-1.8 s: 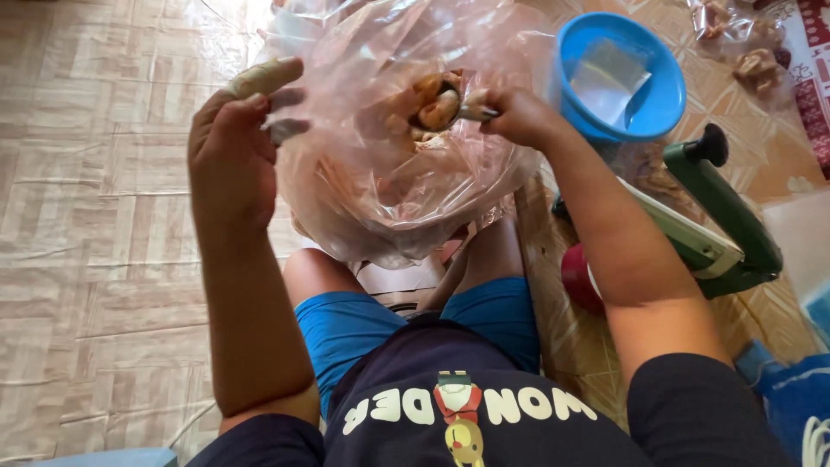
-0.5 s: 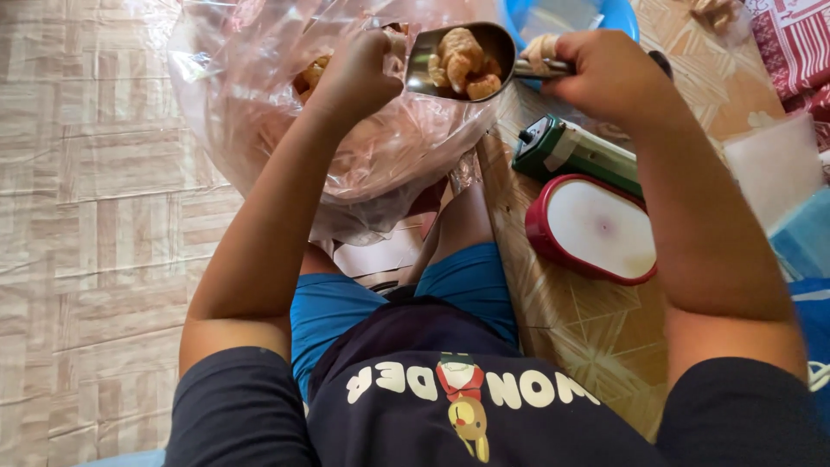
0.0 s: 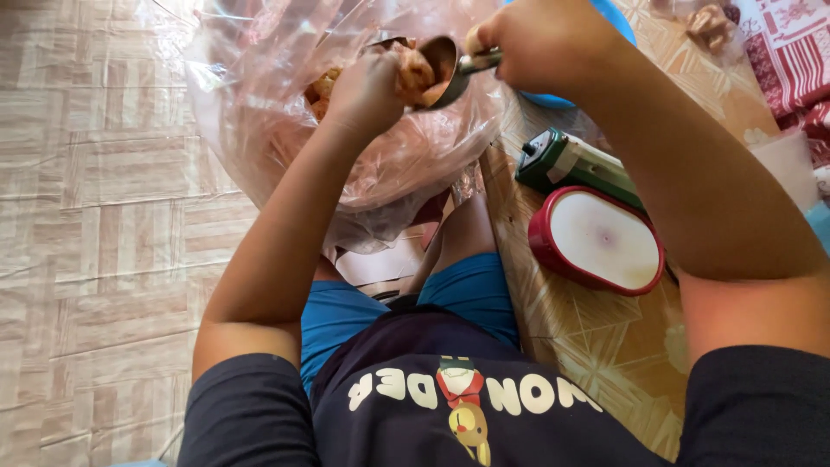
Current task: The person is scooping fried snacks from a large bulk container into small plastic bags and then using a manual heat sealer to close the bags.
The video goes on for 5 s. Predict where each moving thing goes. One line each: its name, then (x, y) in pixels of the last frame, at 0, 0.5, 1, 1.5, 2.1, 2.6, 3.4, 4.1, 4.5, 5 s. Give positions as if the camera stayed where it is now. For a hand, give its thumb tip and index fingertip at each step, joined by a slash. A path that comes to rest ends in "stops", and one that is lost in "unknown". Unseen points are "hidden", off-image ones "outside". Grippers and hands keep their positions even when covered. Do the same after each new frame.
metal scoop: (444, 71) (441, 56) (454, 55) hidden hidden (424, 73) stops
small clear plastic bag: (407, 75) (409, 68) (381, 58) (381, 50) (408, 69) (434, 69) (604, 162) (638, 181) (668, 188) (685, 203)
left hand: (389, 92)/(396, 89) (428, 80)/(411, 87) (352, 73)/(363, 66) (387, 60)/(378, 57) (409, 61)/(415, 30) (455, 9)/(467, 13) (584, 217)/(593, 162) (632, 215)/(632, 160) (680, 178)/(699, 148) (702, 179)/(722, 150)
right hand: (522, 66)/(482, 61) (499, 42)/(484, 54) (521, 60)/(502, 56) (393, 57)/(397, 23) (412, 68)/(413, 50) (493, 67)/(493, 30) (675, 124)/(737, 92) (662, 225)/(668, 199) (689, 178)/(710, 165) (690, 181)/(715, 174)

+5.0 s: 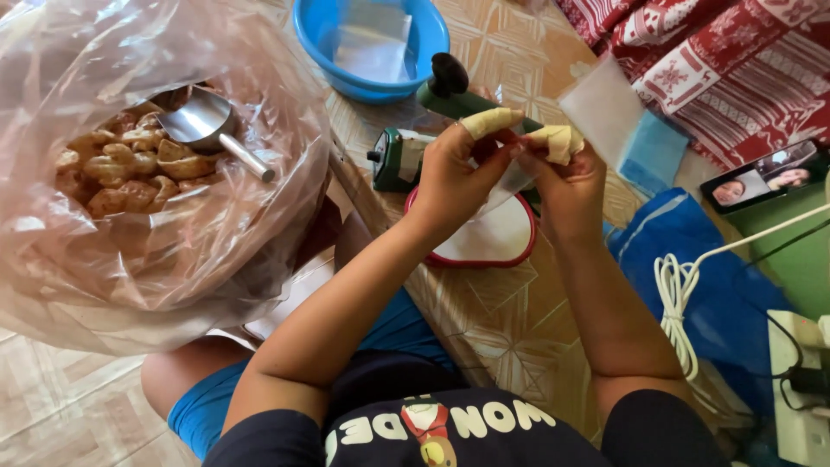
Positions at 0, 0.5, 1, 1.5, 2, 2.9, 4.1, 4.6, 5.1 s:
small clear plastic bag: (508, 175) (495, 179) (428, 168) (443, 183) (463, 185) (460, 185) (461, 231) hidden hidden
left hand: (511, 148)/(514, 118) (495, 143)/(495, 113) (346, 131)/(338, 116) (391, 130)/(396, 113) (416, 110)/(429, 106) (470, 59)/(437, 76) (511, 5)/(477, 54) (408, 68)/(387, 79) (374, 48)/(389, 30)
right hand: (507, 150)/(525, 137) (523, 151)/(538, 142) (418, 81)/(417, 85) (446, 104)/(446, 111) (482, 125)/(478, 129) (491, 96)/(510, 102) (489, 256)/(459, 209) (539, 114)/(539, 61) (465, 202)/(456, 186)

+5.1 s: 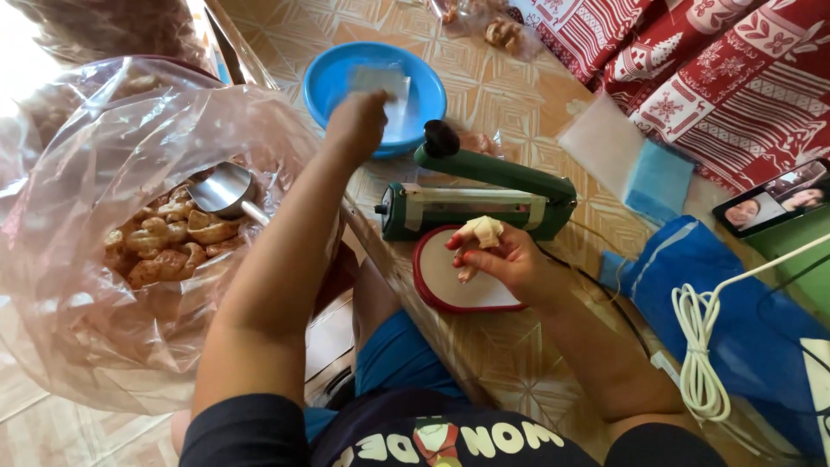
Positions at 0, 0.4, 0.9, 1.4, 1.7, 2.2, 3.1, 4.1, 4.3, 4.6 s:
metal scoop: (226, 191) (226, 191) (215, 194) (205, 200) (189, 227) (215, 200) (205, 205) (212, 184) (211, 180) (209, 163)
small clear plastic bag: (380, 93) (292, 126) (147, 192) outside (14, 264) (82, 218) (21, 244) (165, 194) (177, 194) (212, 183)
left hand: (376, 117)/(389, 100) (275, 98)/(276, 71) outside outside outside outside outside (139, 191)/(129, 161) (154, 186)/(136, 149) (162, 182)/(160, 138)
right hand: (465, 255)/(456, 241) (392, 269)/(378, 250) (251, 225)/(265, 206) (256, 174)/(249, 177) (231, 232)/(221, 220) (280, 214)/(265, 199) (249, 228)/(232, 208) (284, 200)/(275, 186) (284, 193)/(278, 177) (263, 157)/(250, 144)

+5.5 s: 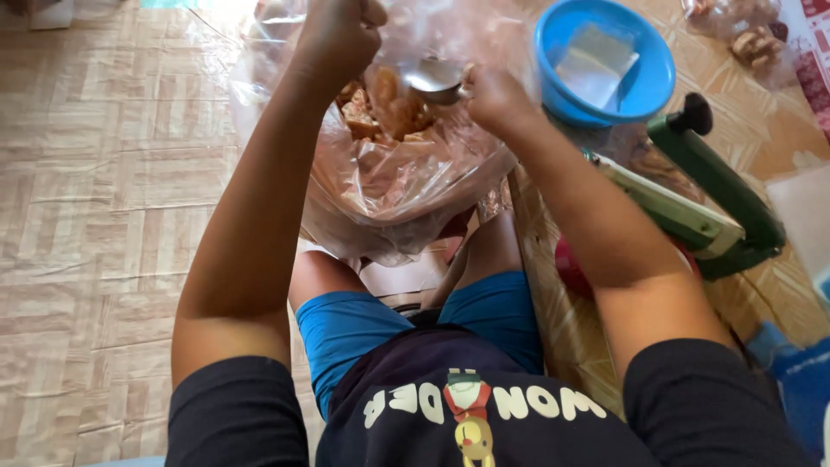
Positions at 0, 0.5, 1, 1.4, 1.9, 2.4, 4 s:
small clear plastic bag: (389, 88) (466, 71) (351, 68) (279, 121) (390, 106) (515, 121) (349, 111)
fried snack piece: hidden hidden hidden hidden (486, 39) (603, 60) hidden
left hand: (365, 36)/(385, 23) (462, 69)/(452, 39) (372, 101)/(345, 56) (303, 159)/(261, 105) (396, 151)/(370, 117) (486, 156)/(487, 121) (371, 123)/(348, 90)
right hand: (472, 104)/(462, 91) (507, 7)/outside (437, 79)/(443, 78) (350, 128)/(368, 126) (516, 62)/(534, 57) (623, 95)/(650, 38) (426, 105)/(425, 95)

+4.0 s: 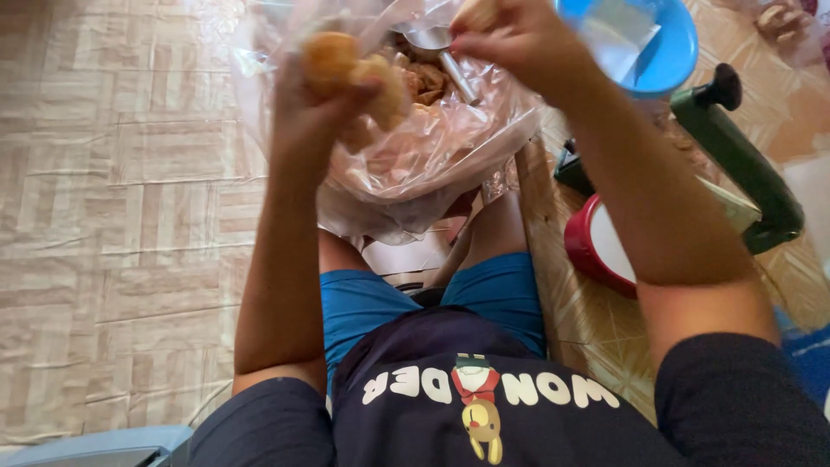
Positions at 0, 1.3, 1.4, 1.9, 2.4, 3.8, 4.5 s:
small clear plastic bag: (353, 71) (577, 117) (589, 118) (675, 151) (709, 203) (620, 148) (646, 215)
green heat sealer with lever: (713, 182) (713, 182) (713, 182) (713, 182) (713, 182) (713, 182) (715, 156)
thin fried snack strip: hidden (635, 67) (607, 77) hidden hidden hidden hidden
left hand: (376, 84)/(351, 48) (546, 160)/(542, 55) (570, 162)/(572, 58) (654, 202)/(653, 137) (716, 188)/(734, 152) (569, 93)/(566, 79) (628, 103)/(639, 118)
right hand: (433, 67)/(433, 56) (671, 58)/(701, 56) (620, 77)/(658, 69) (679, 197)/(673, 156) (772, 231)/(761, 190) (648, 87)/(645, 78) (688, 160)/(673, 160)

